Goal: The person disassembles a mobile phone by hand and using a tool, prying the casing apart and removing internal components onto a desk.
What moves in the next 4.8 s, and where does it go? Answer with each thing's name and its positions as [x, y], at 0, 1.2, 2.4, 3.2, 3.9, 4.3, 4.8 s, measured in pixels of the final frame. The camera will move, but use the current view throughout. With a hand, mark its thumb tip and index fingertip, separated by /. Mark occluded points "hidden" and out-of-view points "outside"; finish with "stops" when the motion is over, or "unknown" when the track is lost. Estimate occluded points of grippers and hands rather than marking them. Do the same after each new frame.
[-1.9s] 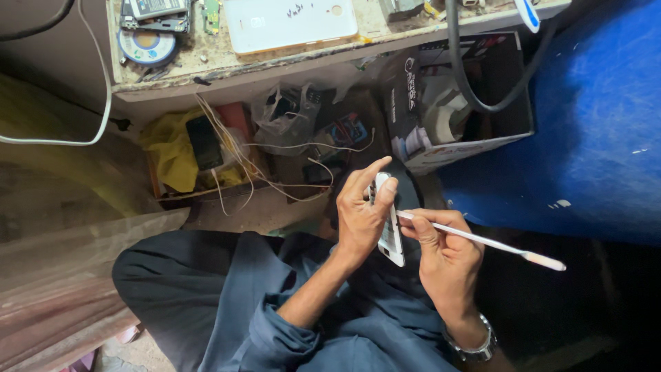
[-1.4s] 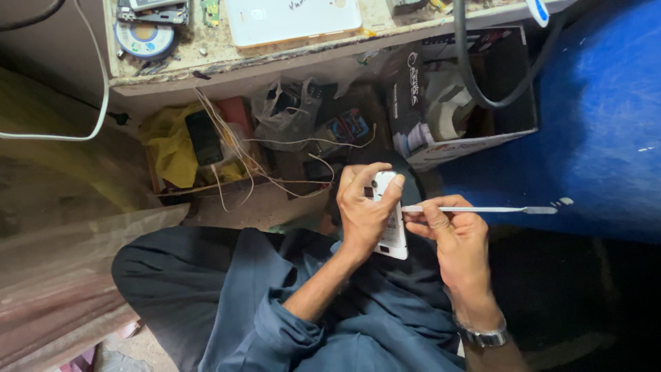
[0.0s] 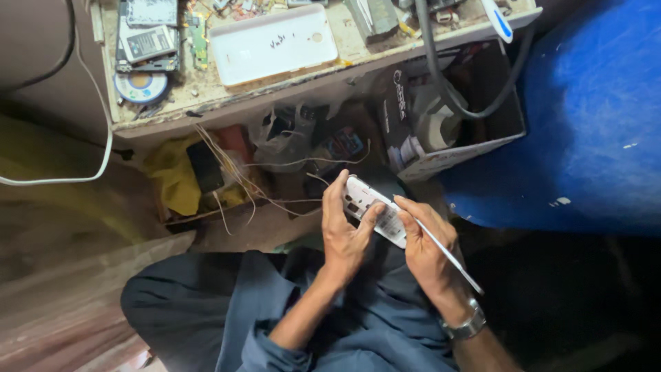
white mobile phone: [378, 212] [378, 212] [386, 216] [383, 213] [392, 216] [385, 215] [380, 214]
metal pry tool: [441, 246] [472, 221] [439, 165] [453, 192] [407, 148] [404, 172] [410, 196]
left hand: [377, 207]/[344, 175] [372, 214]/[342, 208] [380, 218]/[351, 209] [379, 217]/[353, 205] [379, 220]/[356, 208] [377, 222]/[355, 204] [379, 221]/[360, 202]
right hand: [398, 211]/[399, 198] [416, 206]/[409, 193] [394, 198]/[397, 196] [391, 209]/[394, 201] [385, 187]/[385, 194] [381, 205]/[388, 195] [383, 211]/[390, 204]

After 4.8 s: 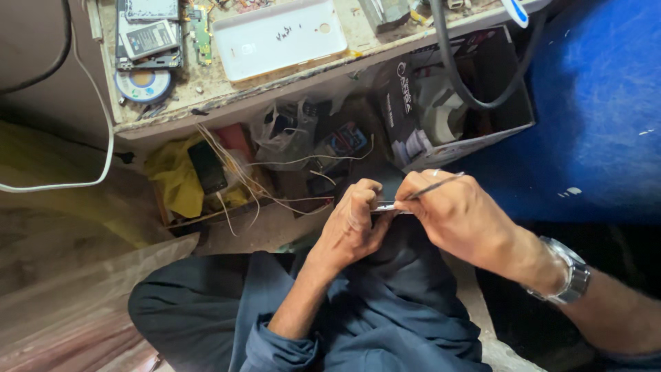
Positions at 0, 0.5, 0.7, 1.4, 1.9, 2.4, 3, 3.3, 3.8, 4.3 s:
white mobile phone: [395, 208] [399, 207] [397, 206] [405, 211] [401, 210] [407, 210] [410, 212] [405, 205] [398, 208] [398, 209]
metal pry tool: [430, 188] [462, 167] [459, 185] [471, 159] [471, 225] [454, 152] [434, 143] [508, 149] [503, 202] [500, 201]
left hand: [393, 215]/[375, 196] [394, 212]/[371, 200] [391, 213]/[372, 199] [394, 216]/[374, 203] [395, 215]/[377, 201] [396, 214]/[375, 198] [392, 214]/[374, 199] [390, 212]/[368, 196] [386, 212]/[391, 194] [384, 216]/[392, 198]
right hand: [401, 204]/[408, 197] [412, 195]/[414, 191] [410, 203]/[413, 193] [418, 196]/[416, 195] [414, 215]/[417, 207] [413, 197]/[419, 194] [406, 188]/[410, 195] [445, 179]/[443, 183] [441, 200]/[437, 198] [436, 201]/[434, 199]

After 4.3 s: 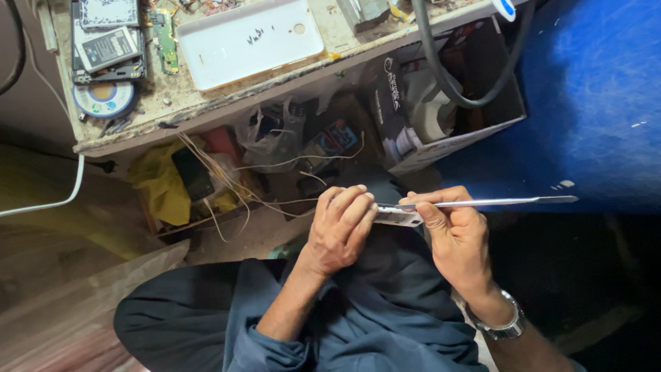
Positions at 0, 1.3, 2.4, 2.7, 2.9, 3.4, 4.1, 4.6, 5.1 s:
metal pry tool: [485, 202] [472, 176] [460, 161] [457, 162] [457, 163] [488, 179] [462, 158] [451, 156] [450, 161]
right hand: [421, 204]/[419, 202] [413, 205]/[414, 199] [407, 198]/[408, 198] [405, 201]/[404, 202] [404, 203]/[404, 202] [421, 207]/[418, 204] [413, 198]/[414, 203] [411, 204]/[418, 206] [413, 209]/[417, 208]

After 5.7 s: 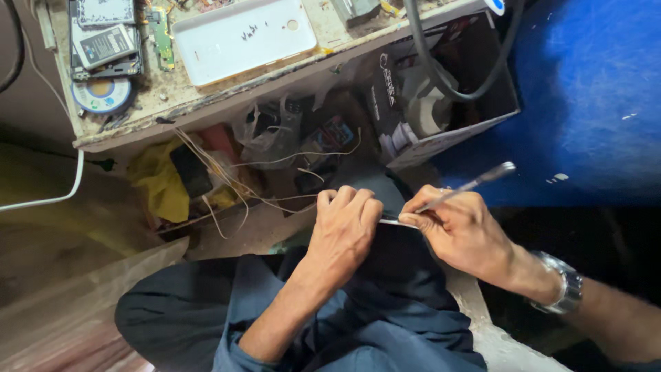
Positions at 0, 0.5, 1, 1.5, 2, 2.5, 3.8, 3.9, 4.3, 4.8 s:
white mobile phone: [385, 220] [383, 215] [383, 215] [384, 214] [385, 215] [384, 216] [387, 215] [389, 218] [379, 212] [372, 206]
metal pry tool: [458, 191] [453, 180] [485, 173] [502, 187] [486, 185] [454, 155] [474, 228] [474, 226] [432, 227] [426, 230]
left hand: [374, 219]/[378, 209] [369, 219]/[376, 206] [368, 215]/[372, 204] [368, 212]/[370, 205] [371, 214]/[374, 206] [371, 215]/[376, 205] [377, 208]/[387, 187] [374, 212]/[384, 191] [359, 198]/[358, 200] [367, 185]/[364, 154]
right hand: [404, 217]/[411, 212] [404, 211]/[410, 206] [422, 192]/[420, 196] [429, 203]/[427, 200] [418, 209]/[421, 204] [415, 205]/[422, 203] [430, 208]/[417, 204] [433, 202]/[415, 204] [395, 217]/[390, 164] [381, 198]/[376, 169]

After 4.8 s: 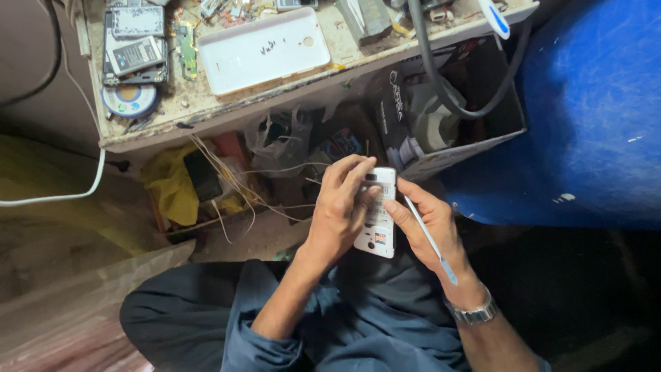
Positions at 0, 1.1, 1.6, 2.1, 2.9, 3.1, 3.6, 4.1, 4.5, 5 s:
white mobile phone: [378, 212] [377, 216] [378, 216] [379, 219] [384, 219] [387, 220] [387, 219] [385, 220] [387, 222] [390, 225]
metal pry tool: [430, 238] [473, 205] [474, 196] [465, 179] [476, 207] [477, 203] [478, 209] [473, 195] [472, 182] [479, 200]
left hand: [373, 192]/[372, 162] [378, 185]/[368, 166] [378, 184]/[369, 166] [380, 189]/[371, 168] [383, 175]/[373, 169] [382, 173]/[379, 170] [382, 173]/[375, 171] [378, 175]/[372, 172] [379, 177]/[372, 174] [384, 178]/[377, 176]
right hand: [387, 205]/[384, 177] [420, 193]/[411, 181] [420, 184]/[408, 179] [418, 177]/[403, 182] [419, 192]/[404, 187] [421, 189]/[406, 185] [416, 191]/[406, 190] [408, 187]/[402, 190] [411, 185]/[402, 191] [425, 195]/[409, 200]

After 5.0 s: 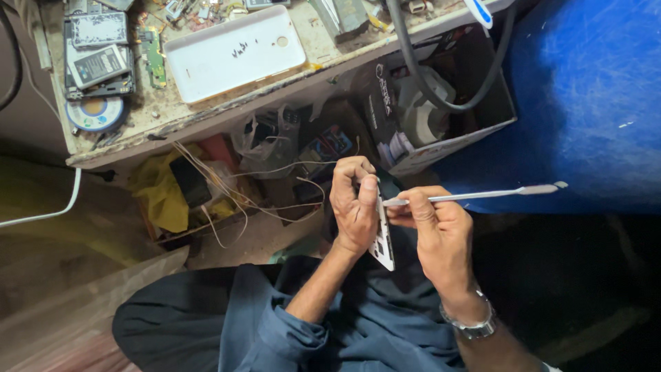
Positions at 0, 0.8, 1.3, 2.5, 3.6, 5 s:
white mobile phone: [381, 224] [384, 225] [381, 227] [383, 224] [379, 210] [386, 219]
metal pry tool: [470, 195] [474, 195] [462, 188] [465, 186] [450, 171] [461, 151]
left hand: [373, 177]/[366, 175] [378, 179]/[371, 173] [369, 176]/[372, 167] [376, 175]/[374, 164] [365, 196]/[348, 180] [365, 212]/[344, 204]
right hand: [415, 192]/[400, 198] [403, 191]/[398, 191] [411, 185]/[396, 189] [400, 188]/[397, 190] [391, 176]/[389, 179] [415, 177]/[406, 189]

